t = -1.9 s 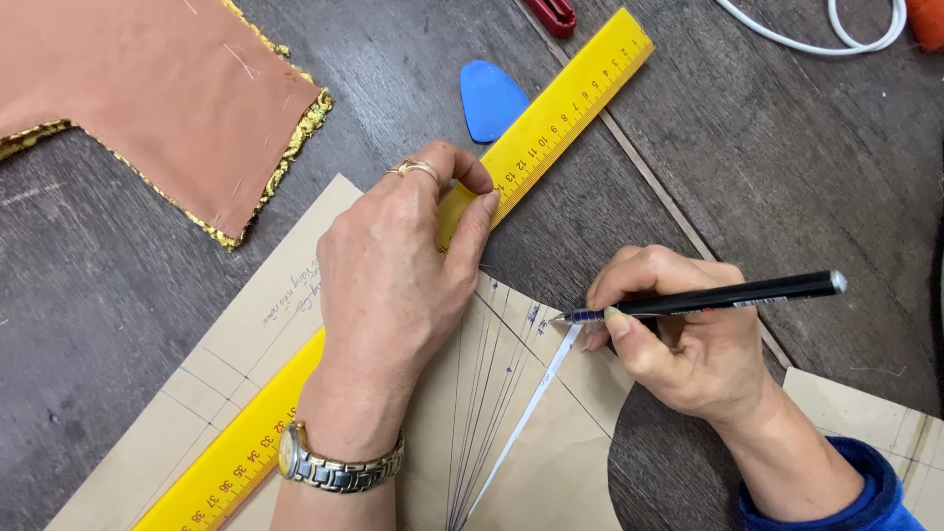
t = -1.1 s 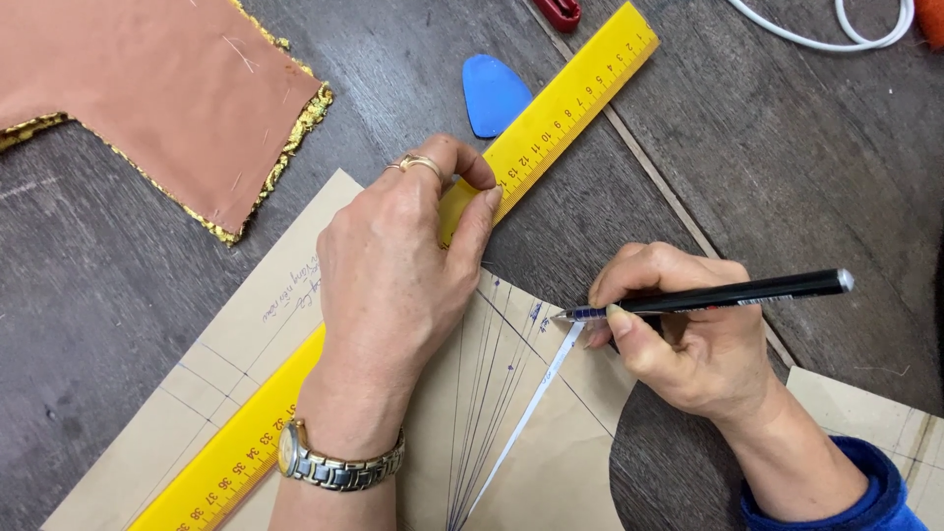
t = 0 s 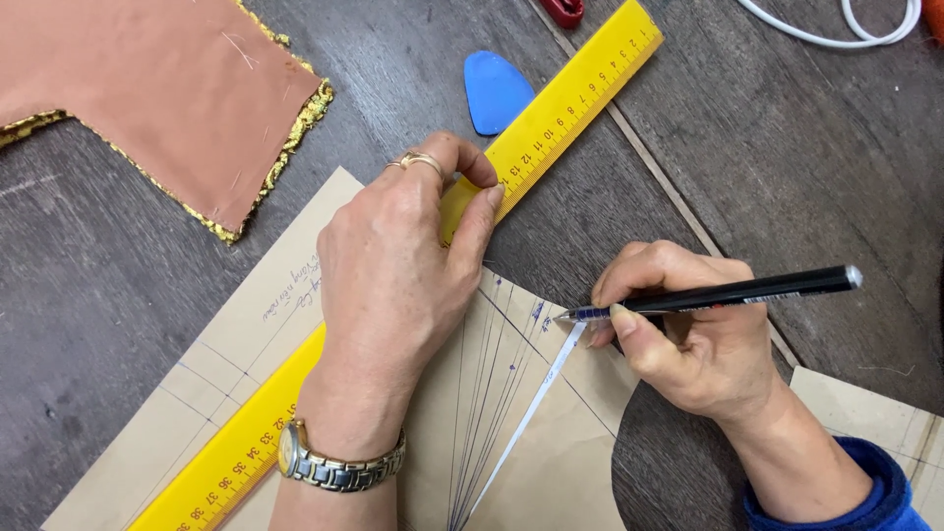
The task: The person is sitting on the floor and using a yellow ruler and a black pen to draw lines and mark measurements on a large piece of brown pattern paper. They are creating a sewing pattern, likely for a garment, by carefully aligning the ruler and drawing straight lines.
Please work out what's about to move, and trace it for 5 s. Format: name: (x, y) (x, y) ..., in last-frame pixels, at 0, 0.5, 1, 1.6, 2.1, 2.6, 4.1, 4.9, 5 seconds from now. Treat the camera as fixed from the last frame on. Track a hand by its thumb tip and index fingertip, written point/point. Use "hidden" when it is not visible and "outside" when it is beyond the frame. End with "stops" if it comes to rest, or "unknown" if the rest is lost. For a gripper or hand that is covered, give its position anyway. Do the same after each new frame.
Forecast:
right hand: (611, 307)/(606, 312) (610, 309)/(604, 310) (611, 299)/(608, 289) (622, 296)/(603, 286) (611, 315)/(602, 313) (608, 318)/(600, 318) (604, 317)/(601, 321) (608, 307)/(605, 312) (606, 307)/(605, 312)

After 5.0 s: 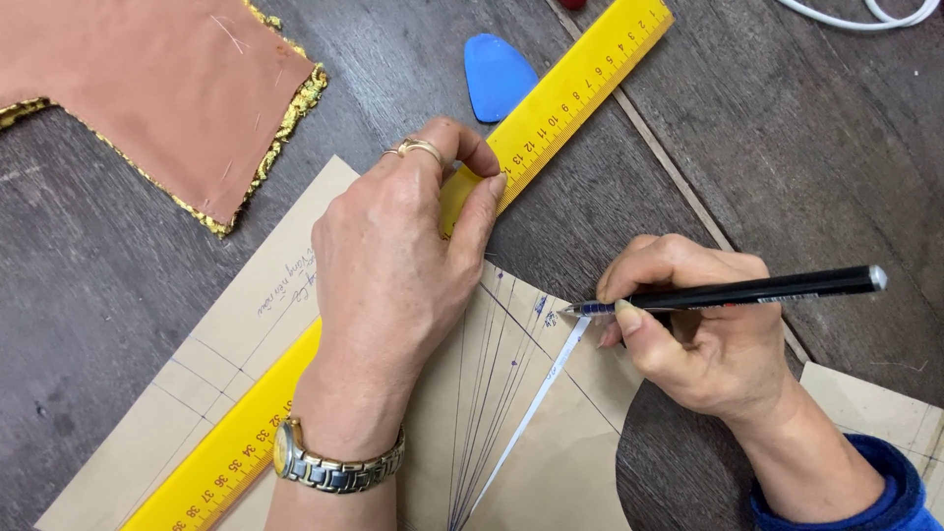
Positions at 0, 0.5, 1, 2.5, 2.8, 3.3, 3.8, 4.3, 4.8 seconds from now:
yellow ruler: (460, 193) (460, 193) (458, 192) (457, 192) (458, 188) (473, 179) (465, 252) (539, 41) (209, 256)
black pen: (723, 294) (723, 292) (728, 287) (744, 278) (778, 258) (740, 256) (839, 362) outside outside
brown paper pattern with white strip: (440, 417) (440, 417) (440, 417) (440, 417) (440, 417) (440, 417) (440, 417) (440, 417) outside
left hand: (490, 187)/(478, 177) (488, 187)/(480, 176) (490, 187)/(481, 175) (490, 184)/(480, 175) (488, 183)/(481, 176) (496, 173)/(482, 171) (499, 201)/(480, 191) (462, 133)/(445, 137) (184, 237)/(221, 214)
right hand: (613, 304)/(612, 308) (614, 302)/(612, 306) (617, 299)/(615, 303) (628, 283)/(624, 282) (664, 238)/(654, 235) (684, 207)/(649, 186) (784, 284)/(725, 277) outside outside

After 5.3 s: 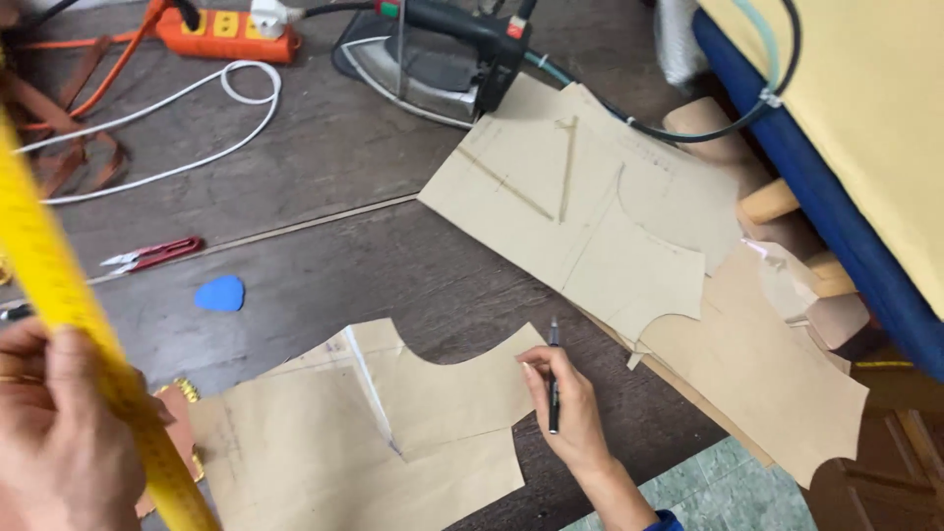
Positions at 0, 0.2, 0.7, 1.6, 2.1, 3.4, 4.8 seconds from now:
yellow ruler: (71, 302) (308, 317) (400, 343) (357, 306) (358, 214) (382, 203) (382, 203)
black pen: (553, 379) (591, 377) (698, 359) (717, 322) (788, 358) (640, 343) (645, 395)
brown paper pattern with white strip: (376, 440) (399, 427) (417, 415) (417, 415) (417, 415) (324, 451) (407, 407)
pale paper pattern with V-shaped tape: (561, 221) (561, 221) (561, 221) (560, 228) (629, 253) (560, 413) (560, 413)
left hand: (71, 337)/(76, 330) (277, 368)/(273, 362) (427, 392)/(368, 343) (386, 213)/(330, 198) (309, 175)/(293, 192) (78, 440)/(94, 430) (372, 321)/(357, 328)
right hand: (527, 369)/(522, 362) (563, 368)/(565, 356) (665, 344)/(676, 330) (682, 309)/(705, 302) (751, 336)/(775, 340) (610, 334)/(617, 328) (625, 378)/(617, 370)

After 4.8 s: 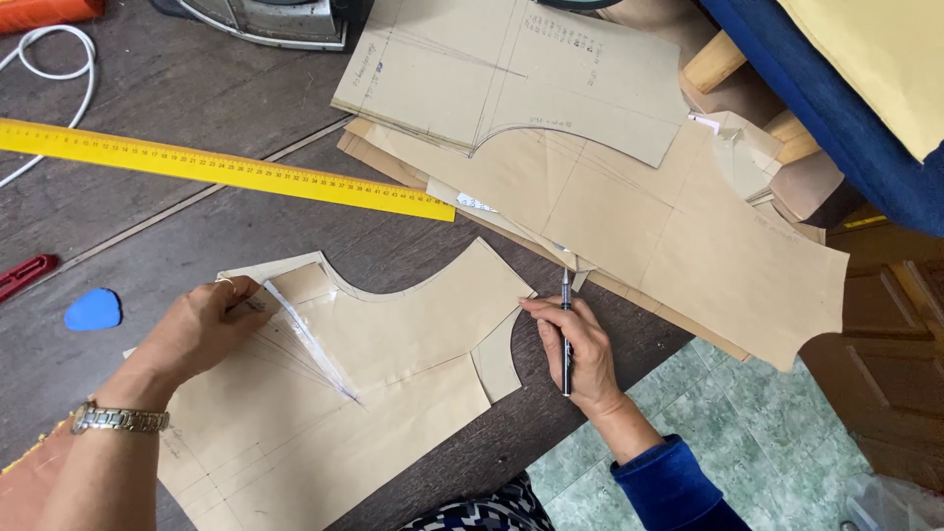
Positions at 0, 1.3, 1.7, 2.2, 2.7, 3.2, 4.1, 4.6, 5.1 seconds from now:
left hand: (263, 314)/(247, 326) (270, 307)/(262, 286) (271, 309)/(262, 290) (272, 307)/(262, 288) (273, 306)/(263, 287) stops
right hand: (542, 321)/(532, 313) (527, 319)/(517, 318) (525, 320)/(517, 320) (529, 317)/(518, 317) (531, 319)/(520, 319) (528, 322)/(521, 321) (527, 322)/(520, 321) (527, 321)/(517, 319) (562, 304)/(549, 302)

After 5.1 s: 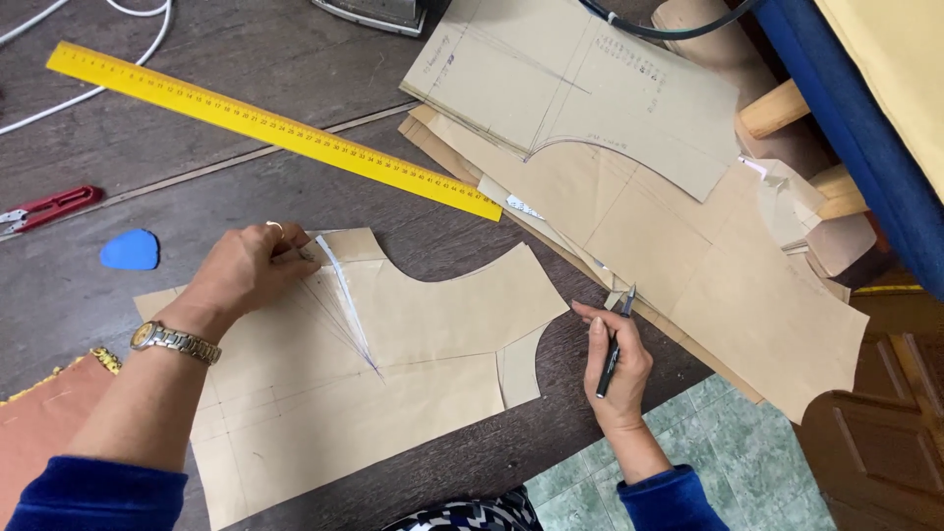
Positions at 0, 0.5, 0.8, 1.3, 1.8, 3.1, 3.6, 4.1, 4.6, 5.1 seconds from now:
yellow ruler: (280, 131) (280, 131) (280, 131) (280, 131) (280, 131) (280, 131) (238, 120) (236, 106) outside (290, 410)
black pen: (615, 344) (605, 315) (597, 300) (601, 313) (629, 303) (608, 309) (432, 181) (433, 160) (458, 414) (458, 136)
brown paper pattern with white strip: (358, 372) (362, 368) (367, 369) (349, 341) (292, 374) (335, 391) (365, 385) (424, 400) stops
pale paper pattern with V-shaped tape: (518, 370) (518, 370) (518, 370) (468, 389) (498, 347) (580, 149) stops
left hand: (311, 272)/(306, 250) (310, 274)/(306, 253) (312, 275)/(309, 252) (253, 256)/(241, 264) (160, 300)/(130, 316) (247, 315)/(239, 321) (242, 347)/(233, 308) (271, 418)/(240, 387) (113, 500)/(95, 476) (293, 453)/(294, 432)
right hand: (600, 318)/(586, 314) (582, 305)/(587, 293) (572, 294)/(577, 283) (568, 306)/(574, 301) (594, 300)/(602, 293) (572, 299)/(577, 285) (442, 204)/(411, 167) (446, 181)/(420, 162) (436, 458)/(420, 424) (434, 128)/(410, 150)

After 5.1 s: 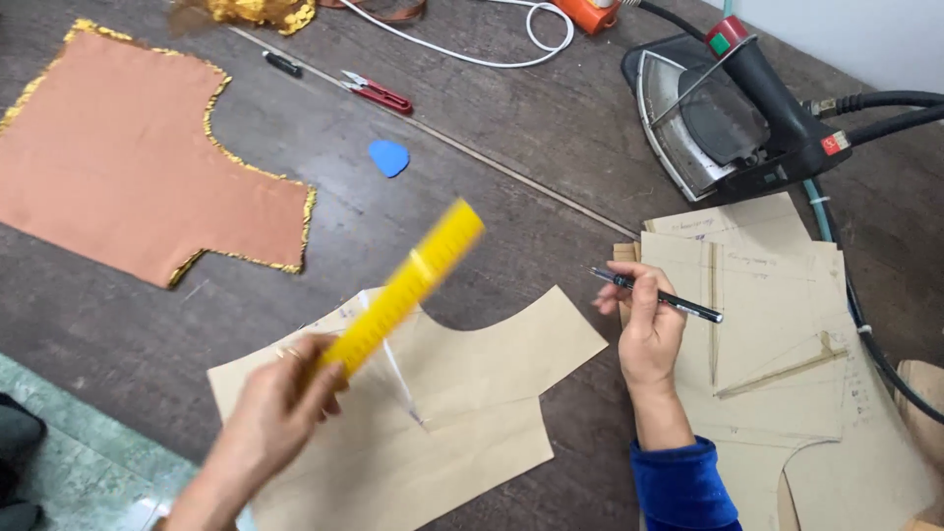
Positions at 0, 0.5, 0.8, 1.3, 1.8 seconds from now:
yellow ruler: (361, 339) (424, 357) (429, 359) (430, 358) (438, 348)
black pen: (658, 295) (609, 293) stops
left hand: (334, 368)/(346, 354) (433, 365)/(425, 363) (439, 364)/(431, 360) (443, 362)/(435, 358) (448, 356)/(435, 364)
right hand: (649, 274)/(613, 268) (579, 286)/(576, 277) stops

